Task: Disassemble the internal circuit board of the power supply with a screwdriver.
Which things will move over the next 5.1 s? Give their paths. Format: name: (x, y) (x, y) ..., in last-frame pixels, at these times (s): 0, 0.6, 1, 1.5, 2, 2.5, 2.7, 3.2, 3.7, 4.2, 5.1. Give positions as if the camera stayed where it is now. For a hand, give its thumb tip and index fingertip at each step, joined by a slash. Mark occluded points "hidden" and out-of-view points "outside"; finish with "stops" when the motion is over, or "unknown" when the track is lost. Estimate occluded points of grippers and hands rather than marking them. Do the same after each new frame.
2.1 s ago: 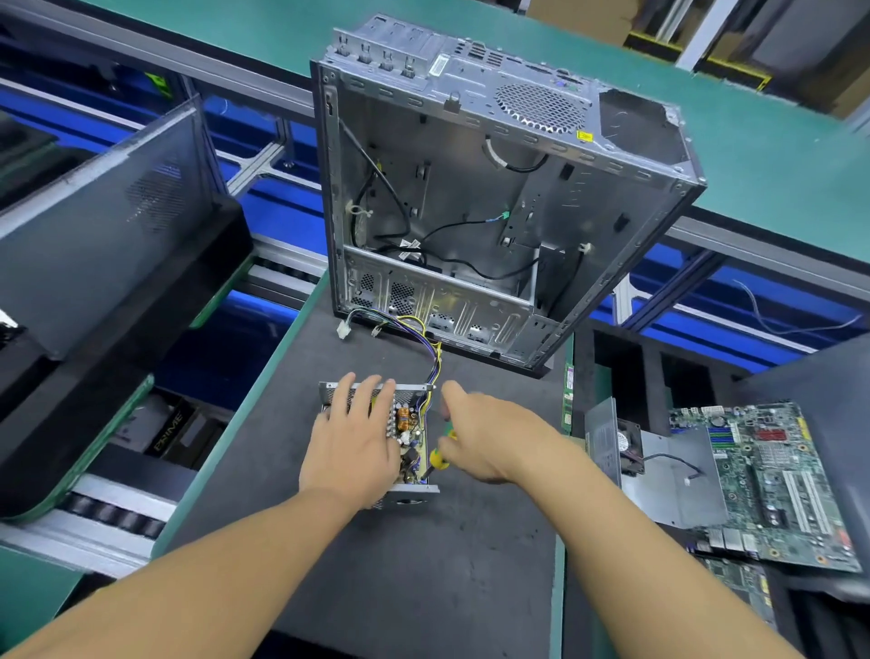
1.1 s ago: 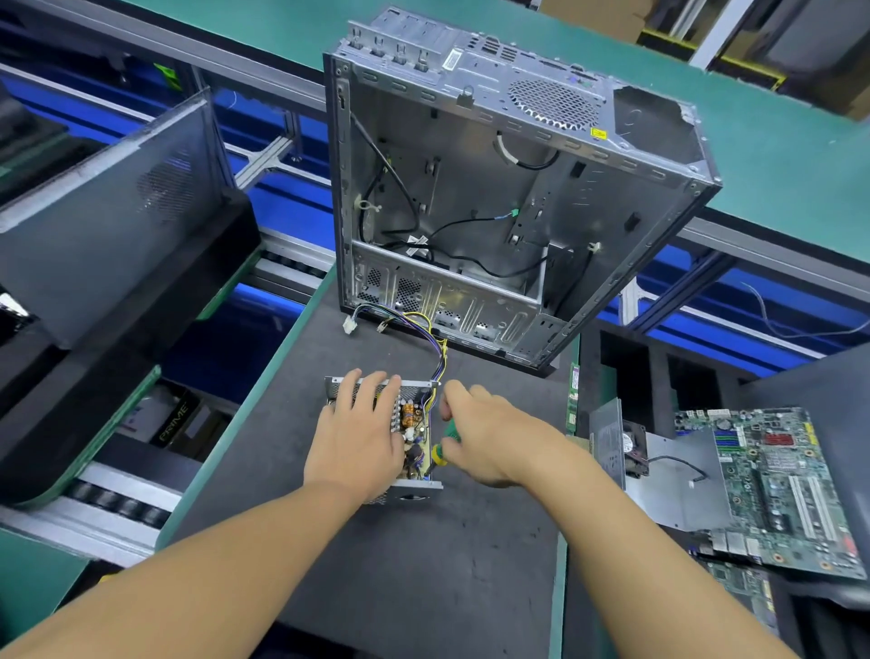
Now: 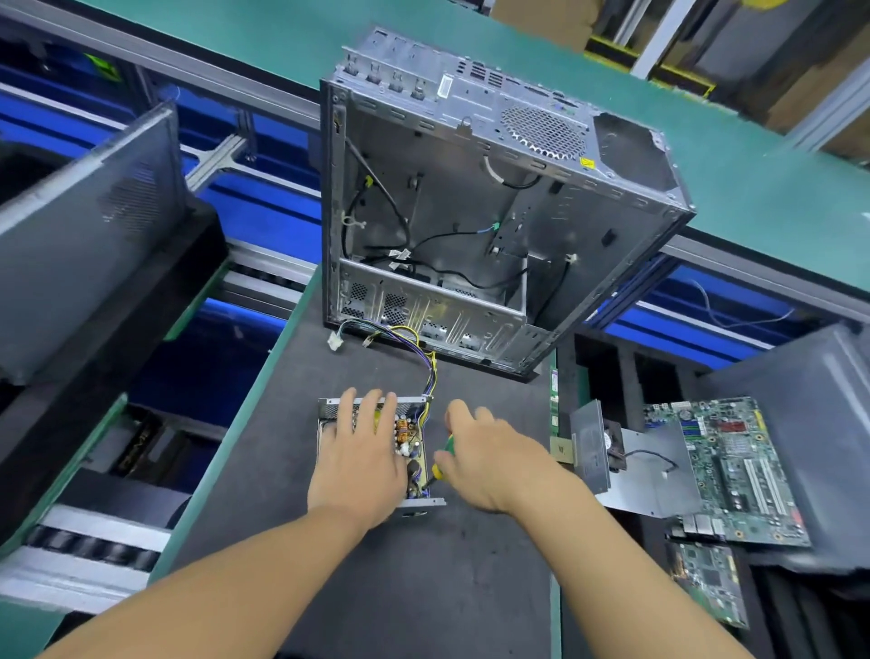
right hand: (437, 445)/(455, 432) (438, 418)/(475, 431) (433, 432)/(470, 440) (431, 429)/(465, 431) (438, 442)/(464, 432) (440, 455)/(447, 432) (440, 424)/(469, 435) (453, 428)/(473, 434) (427, 423)/(466, 428) stops

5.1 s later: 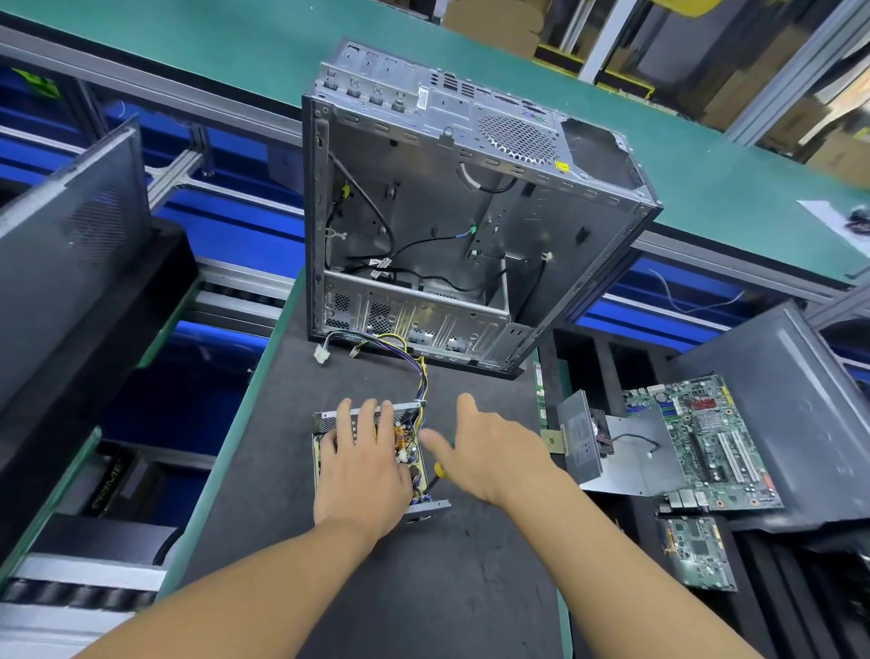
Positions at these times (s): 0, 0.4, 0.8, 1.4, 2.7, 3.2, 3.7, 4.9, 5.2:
right hand: (429, 430)/(466, 428) (436, 443)/(465, 428) (444, 455)/(446, 429) (441, 448)/(459, 428) (451, 451)/(440, 425) (447, 456)/(435, 428) (442, 448)/(438, 428) (425, 420)/(456, 428) (435, 451)/(442, 429)

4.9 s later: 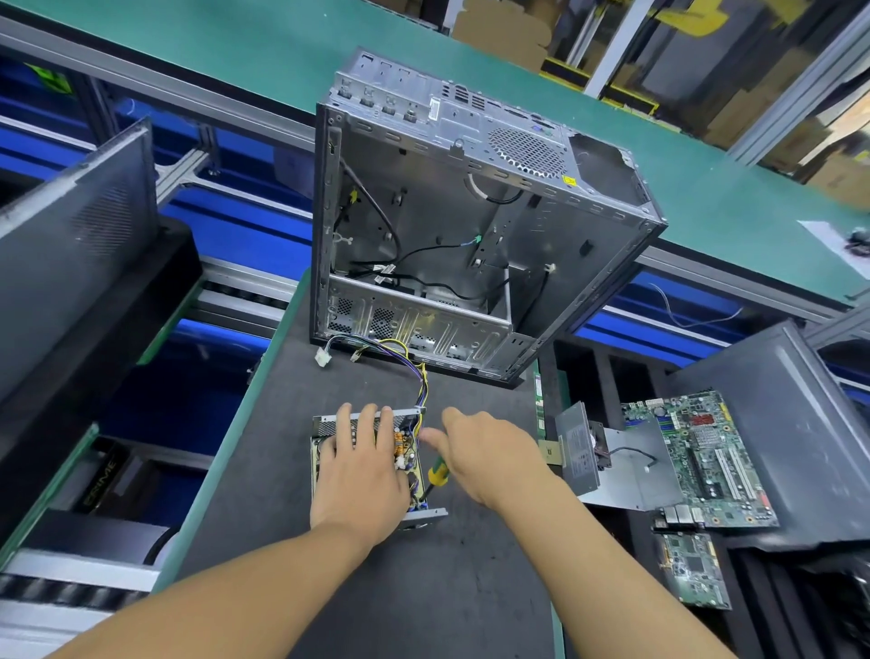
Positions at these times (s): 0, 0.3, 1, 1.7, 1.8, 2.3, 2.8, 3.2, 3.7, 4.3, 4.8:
green and yellow screwdriver: (438, 474) (437, 469) (436, 477) (445, 483) (449, 479) (451, 480) (454, 483) (453, 481) stops
left hand: (392, 476)/(380, 423) (395, 474)/(381, 419) (390, 483)/(379, 425) (408, 471)/(422, 464) (412, 474)/(424, 470) (419, 483)/(423, 487) (422, 479)/(425, 477) (417, 471)/(426, 461) (415, 461)/(420, 471) (415, 461)/(420, 477) (416, 479)/(419, 476)
right hand: (426, 428)/(456, 436) (434, 459)/(442, 437) (441, 440)/(443, 426) (445, 440)/(461, 437) (452, 438)/(459, 434) (459, 443)/(461, 436) (473, 464)/(466, 439) (472, 462)/(465, 442) (461, 456)/(454, 439) (450, 463)/(449, 446) (454, 455)/(456, 447)

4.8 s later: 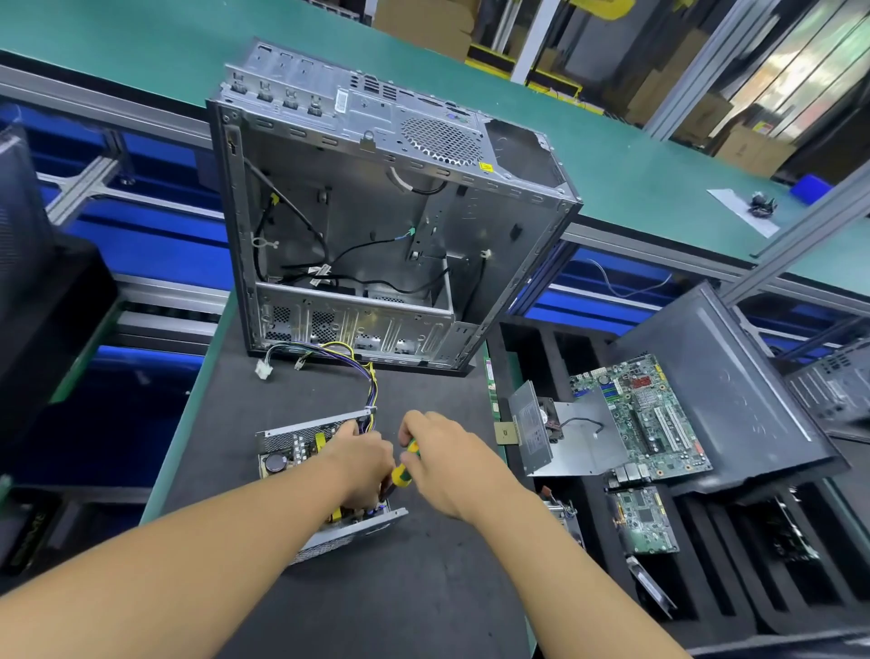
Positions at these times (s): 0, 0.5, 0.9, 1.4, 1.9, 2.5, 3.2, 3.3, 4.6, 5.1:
green and yellow screwdriver: (401, 474) (444, 463) (454, 463) (639, 481) (670, 529) (442, 429) (430, 412) (442, 410) (441, 418) (409, 401)
left hand: (373, 480)/(377, 477) (395, 497)/(388, 480) (415, 486)/(404, 488) (494, 538)/(509, 540) (579, 529)/(568, 543) (357, 436)/(341, 388) (395, 426)/(381, 408) (376, 427)/(388, 401) (332, 403)/(311, 428) (326, 414)/(300, 442)
right hand: (405, 451)/(406, 443) (455, 439)/(451, 434) (470, 439)/(470, 434) (661, 469)/(661, 465) (693, 511)/(692, 508) (455, 398)/(461, 391) (438, 397)/(438, 388) (452, 395)/(452, 386) (432, 391)/(442, 388) (415, 384)/(424, 381)

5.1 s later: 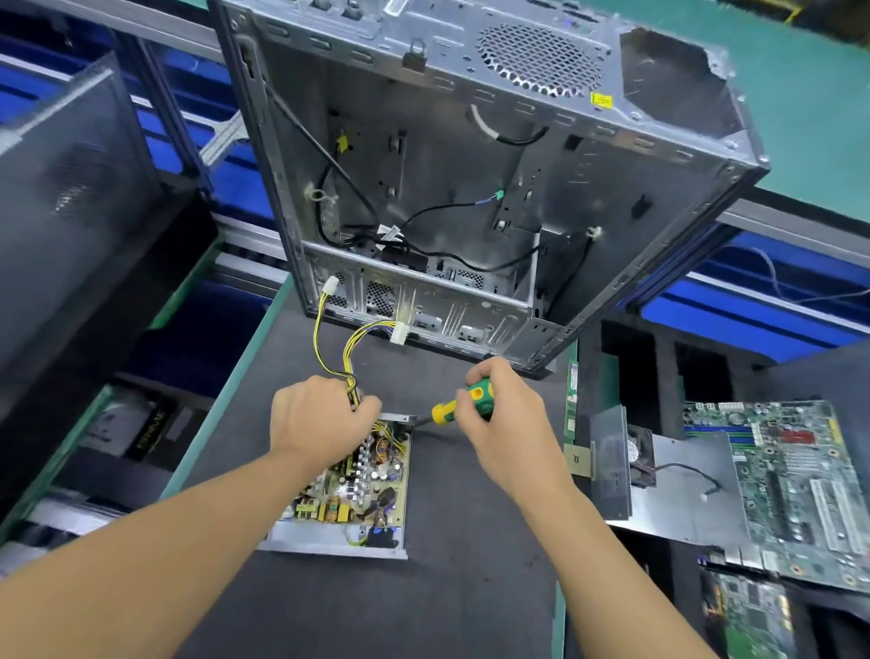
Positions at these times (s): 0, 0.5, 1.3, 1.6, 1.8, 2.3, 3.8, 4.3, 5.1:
green and yellow screwdriver: (447, 410) (443, 422) (441, 427) (440, 429) (442, 430) (434, 432) (439, 429) (440, 432) (411, 427)
left hand: (361, 399)/(328, 425) (359, 398)/(329, 425) (359, 396)/(331, 426) (359, 396)/(331, 426) (359, 397)/(331, 426) (358, 395)/(332, 427) (359, 397)/(332, 427) (358, 396)/(332, 425) (387, 386)/(352, 398)
right hand: (460, 391)/(470, 390) (449, 404)/(458, 401) (452, 416)/(461, 411) (452, 415)/(460, 410) (453, 416)/(462, 411) (440, 425)/(449, 418) (450, 417)/(458, 411) (451, 419)/(460, 415) (404, 414)/(414, 401)

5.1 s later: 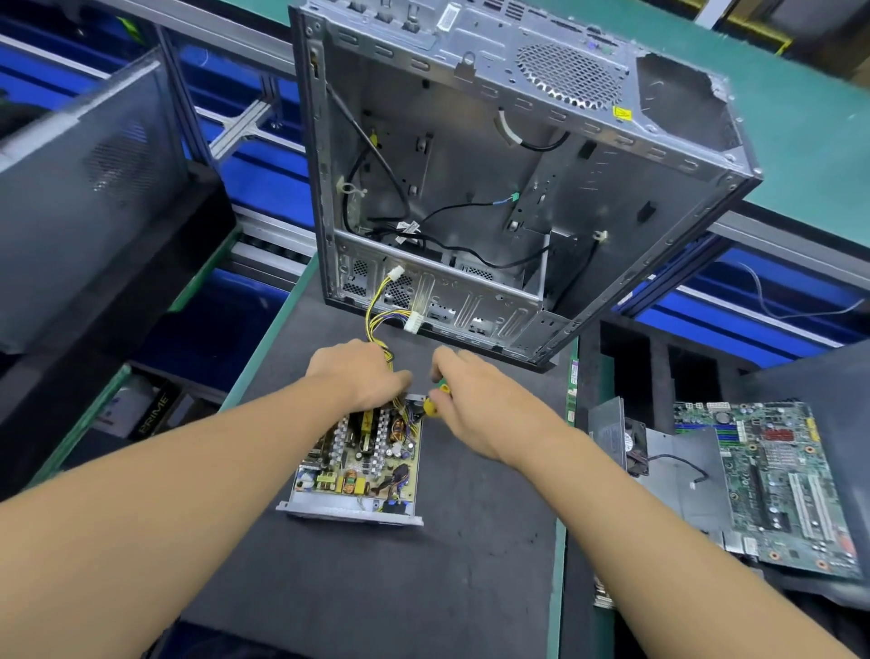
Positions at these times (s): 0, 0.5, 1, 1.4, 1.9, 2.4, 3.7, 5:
left hand: (404, 371)/(372, 379) (420, 393)/(380, 403) (422, 392)/(380, 402) (421, 394)/(376, 400) (426, 388)/(371, 397) (422, 383)/(367, 400) (415, 378)/(367, 398) (413, 380)/(368, 403)
right hand: (427, 391)/(436, 380) (442, 408)/(437, 395) (431, 400)/(434, 382) (445, 399)/(442, 380) (436, 397)/(435, 382) (437, 397)/(446, 377) (433, 371)/(456, 375) (420, 377)/(455, 382)

